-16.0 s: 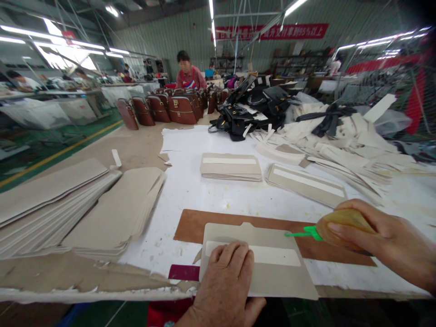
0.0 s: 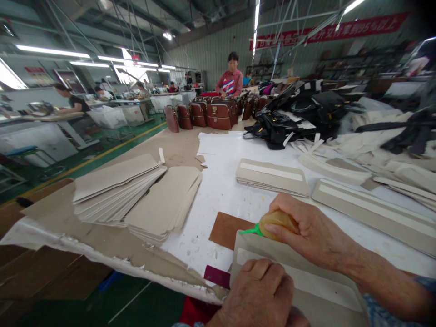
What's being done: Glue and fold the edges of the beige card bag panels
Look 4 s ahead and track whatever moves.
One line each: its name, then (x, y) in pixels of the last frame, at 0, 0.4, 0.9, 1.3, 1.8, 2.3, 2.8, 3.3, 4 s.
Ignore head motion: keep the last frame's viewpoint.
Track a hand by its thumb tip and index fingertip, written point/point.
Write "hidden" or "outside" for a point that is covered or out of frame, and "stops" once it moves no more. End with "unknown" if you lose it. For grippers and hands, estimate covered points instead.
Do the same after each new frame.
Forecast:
yellow glue bottle with green nozzle: (277, 226) (274, 224) (280, 223) (280, 223) (288, 224) (268, 219) (291, 223) (309, 227) (309, 227)
left hand: (306, 321)/(285, 289) (306, 322)/(285, 289) (304, 319)/(285, 288) (303, 319)/(287, 288) (299, 315)/(289, 287) (301, 315)/(288, 286) (300, 317)/(290, 289) (297, 314)/(291, 290) (297, 313)/(290, 292)
right hand: (266, 223)/(274, 224) (267, 217)/(271, 223) (271, 216)/(277, 222) (272, 217)/(276, 222) (279, 216)/(284, 222) (262, 213)/(266, 214) (284, 215)/(288, 220) (296, 218)/(302, 222) (298, 217)/(301, 221)

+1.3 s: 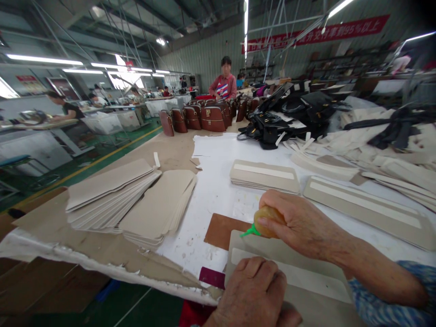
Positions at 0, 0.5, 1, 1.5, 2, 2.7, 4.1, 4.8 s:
yellow glue bottle with green nozzle: (268, 222) (276, 222) (258, 218) (278, 220) (293, 223) (293, 224) (332, 229) (395, 248)
left hand: (297, 315)/(281, 286) (293, 311)/(283, 284) (295, 311)/(282, 283) (294, 313)/(284, 286) (291, 310)/(284, 287) (291, 310)/(284, 289) (289, 310)/(285, 280) (282, 307)/(285, 280)
right hand: (262, 216)/(266, 221) (269, 214)/(274, 220) (253, 213)/(257, 214) (274, 213)/(277, 218) (285, 216)/(292, 220) (287, 215)/(290, 219) (323, 221)/(329, 228) (369, 232)/(381, 243)

